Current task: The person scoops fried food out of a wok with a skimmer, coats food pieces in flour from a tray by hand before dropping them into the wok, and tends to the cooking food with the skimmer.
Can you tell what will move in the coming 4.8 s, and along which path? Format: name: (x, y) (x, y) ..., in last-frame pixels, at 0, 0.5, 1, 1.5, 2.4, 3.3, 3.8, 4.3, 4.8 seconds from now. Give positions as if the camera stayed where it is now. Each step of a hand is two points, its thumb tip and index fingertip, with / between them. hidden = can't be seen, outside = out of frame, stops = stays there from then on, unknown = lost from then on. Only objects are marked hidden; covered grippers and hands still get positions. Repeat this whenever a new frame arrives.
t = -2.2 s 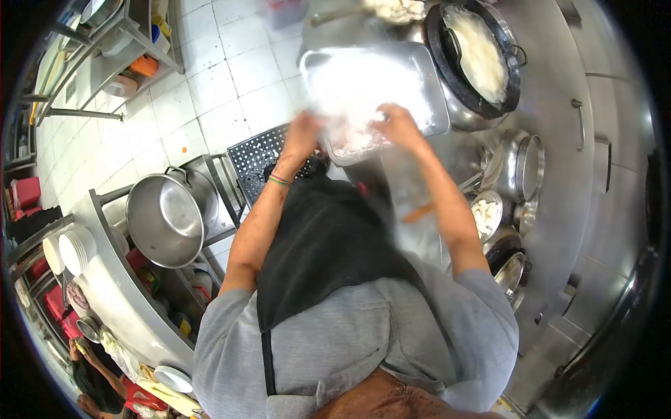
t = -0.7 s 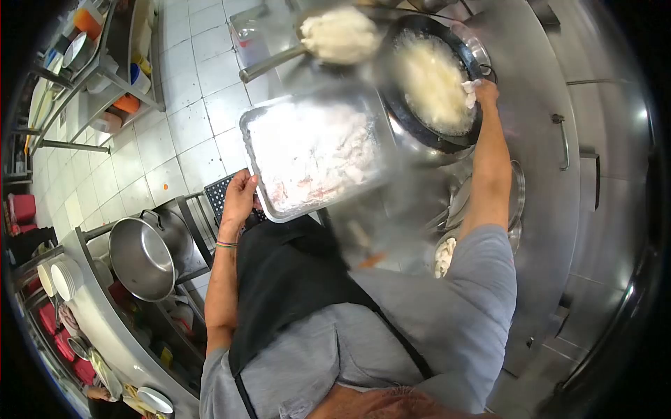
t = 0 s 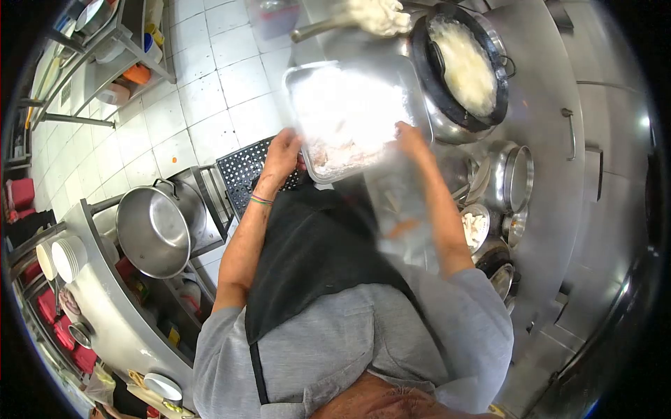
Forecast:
handful of floured food pieces: hidden (416, 118) (449, 89) hidden hidden hidden hidden hidden hidden
right hand: (392, 142)/(395, 131) (415, 122)/(413, 110) (455, 95)/(454, 84) (473, 30)/(473, 22) (420, 123)/(417, 108) (497, 100)/(504, 103) (436, 117)/(432, 112) (412, 127)/(408, 113) (417, 129)/(418, 125)

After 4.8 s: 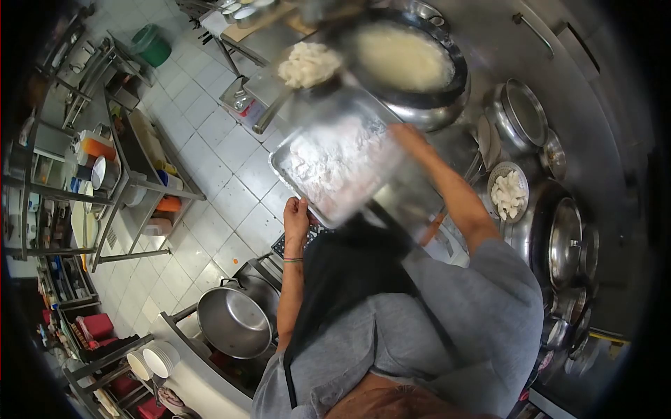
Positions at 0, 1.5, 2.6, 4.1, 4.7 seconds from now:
right hand: (391, 140)/(392, 135) (388, 147)/(387, 134) (408, 65)/(407, 56) (386, 126)/(386, 114) (376, 130)/(373, 121)

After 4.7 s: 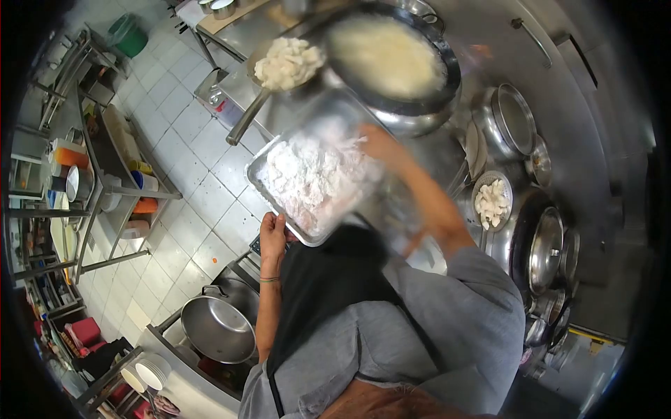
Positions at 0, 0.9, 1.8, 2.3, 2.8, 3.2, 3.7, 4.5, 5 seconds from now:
handful of floured food pieces: (354, 145) (387, 6) hidden hidden hidden hidden hidden hidden hidden
handful of floured food pieces: hidden hidden (357, 148) (387, 95) hidden hidden hidden hidden hidden
right hand: (359, 142)/(357, 131) (386, 7)/outside (370, 150)/(364, 144) (391, 96)/(395, 90) (389, 49)/(391, 41) (360, 131)/(346, 121) (361, 145)/(345, 133) (414, 45)/(413, 39) (366, 177)/(350, 163)

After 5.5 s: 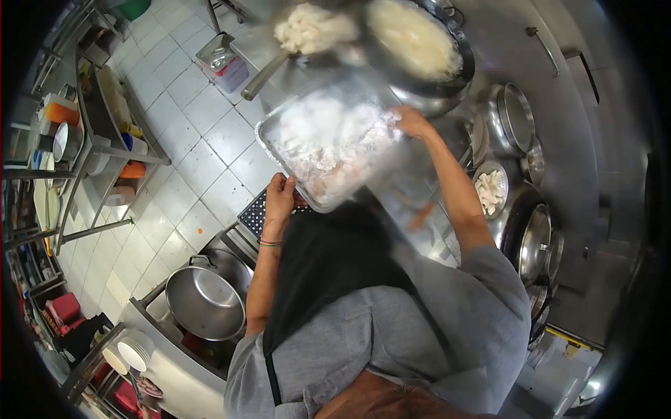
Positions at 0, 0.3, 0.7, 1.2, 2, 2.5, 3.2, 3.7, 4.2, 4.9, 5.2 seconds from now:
handful of floured food pieces: (389, 120) (375, 115) (374, 111) (435, 17) hidden hidden hidden hidden hidden hidden hidden
handful of floured food pieces: hidden hidden hidden hidden hidden (380, 107) (462, 60) hidden hidden hidden hidden
handful of floured food pieces: hidden hidden hidden hidden hidden hidden hidden hidden (373, 117) (417, 80) (384, 27)
right hand: (393, 125)/(390, 113) (383, 113)/(379, 103) (378, 112)/(379, 99) (441, 13)/(436, 5) (380, 132)/(371, 119) (388, 106)/(384, 95) (462, 64)/(461, 53) (341, 133)/(344, 111) (377, 120)/(369, 100) (421, 83)/(417, 66) (394, 26)/(389, 12)

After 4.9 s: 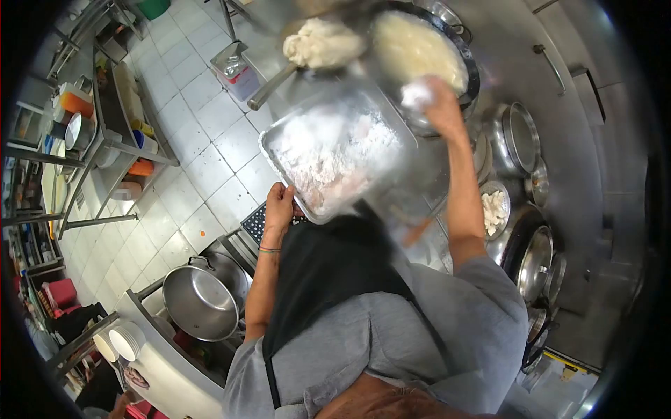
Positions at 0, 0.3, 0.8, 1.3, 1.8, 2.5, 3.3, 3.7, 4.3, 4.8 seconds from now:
handful of floured food pieces: (415, 96) (389, 44) hidden hidden hidden hidden hidden hidden hidden hidden
handful of floured food pieces: hidden hidden hidden (400, 126) (438, 98) hidden hidden hidden hidden hidden
handful of floured food pieces: hidden hidden hidden hidden hidden (368, 133) (406, 122) (424, 18) hidden hidden
left hand: (292, 187)/(292, 194) (291, 186)/(292, 194) (291, 186)/(291, 194) (291, 186)/(292, 193) (291, 186)/(292, 194) (289, 184)/(291, 192) (290, 185)/(290, 192) (290, 185)/(291, 193) (290, 183)/(291, 191) (299, 181)/(297, 180)
right hand: (420, 100)/(416, 83) (398, 43)/(394, 28) (384, 114)/(376, 105) (401, 129)/(404, 117) (435, 103)/(436, 93) (367, 141)/(373, 122) (412, 118)/(404, 112) (429, 16)/(428, 11) (392, 124)/(392, 114) (384, 147)/(387, 138)

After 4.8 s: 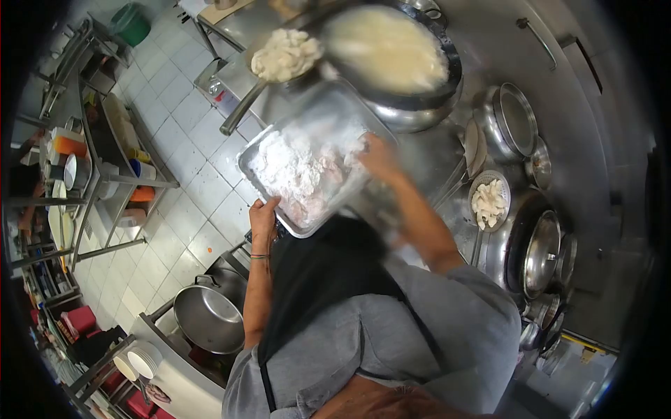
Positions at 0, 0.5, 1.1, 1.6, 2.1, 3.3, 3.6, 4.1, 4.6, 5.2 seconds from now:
metal tray of flour and raw pieces: (312, 159) (314, 155) (241, 256) (226, 386) (224, 406) hidden hidden (209, 407) stops
handful of floured food pieces: (356, 145) (436, 33) hidden hidden hidden hidden hidden hidden hidden hidden
left hand: (278, 199)/(277, 198) (291, 210)/(290, 204) (260, 300)/(256, 291) (267, 391)/(262, 386) (238, 396)/(234, 398) (297, 342)/(286, 342) (299, 338)/(289, 337) (232, 325)/(230, 325) (200, 113)/(200, 119) (269, 108)/(267, 111)
right hand: (358, 154)/(361, 144) (438, 32)/(440, 27) (424, 103)/(421, 93) (338, 172)/(331, 159) (334, 218)/(327, 205) (518, 121)/(522, 121) (512, 81)/(510, 82) (501, 102)/(504, 98) (503, 113)/(505, 105) (413, 187)/(410, 183)

